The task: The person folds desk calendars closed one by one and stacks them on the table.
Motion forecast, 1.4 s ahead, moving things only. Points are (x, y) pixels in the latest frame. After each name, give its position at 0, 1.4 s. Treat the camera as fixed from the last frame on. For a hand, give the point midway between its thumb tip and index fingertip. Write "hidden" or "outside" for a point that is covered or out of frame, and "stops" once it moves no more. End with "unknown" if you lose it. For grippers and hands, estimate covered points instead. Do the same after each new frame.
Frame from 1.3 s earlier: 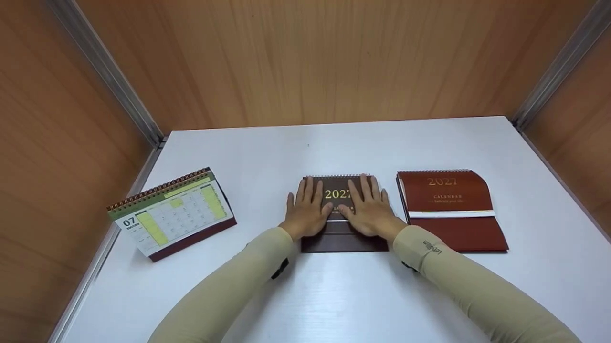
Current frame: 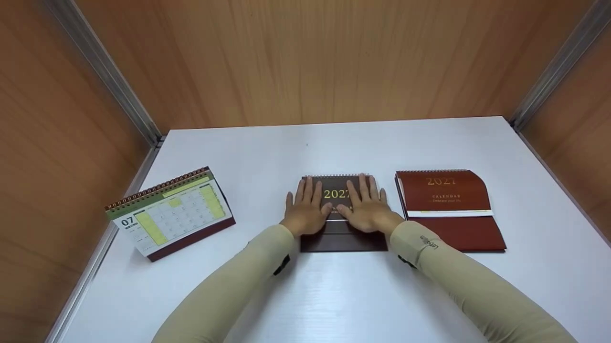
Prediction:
right hand: (339, 192) (354, 181)

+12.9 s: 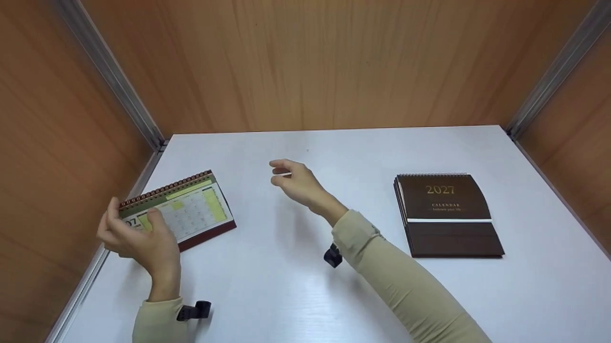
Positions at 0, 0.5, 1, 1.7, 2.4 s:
left hand: (125, 204) (121, 212) (120, 216) (123, 214) (125, 214)
right hand: (266, 172) (230, 180) (214, 179) (209, 177) (204, 169)

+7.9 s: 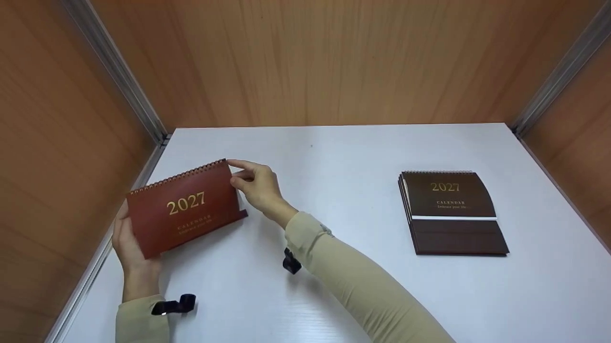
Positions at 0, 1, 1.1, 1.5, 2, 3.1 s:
red 2027 desk calendar with green and white pages: (184, 208) (190, 204) (190, 204) (190, 205) (192, 203) (253, 182)
left hand: (129, 202) (133, 203) (134, 203) (137, 207) (139, 205) (202, 174)
right hand: (224, 171) (228, 174) (228, 174) (227, 177) (230, 177) (290, 158)

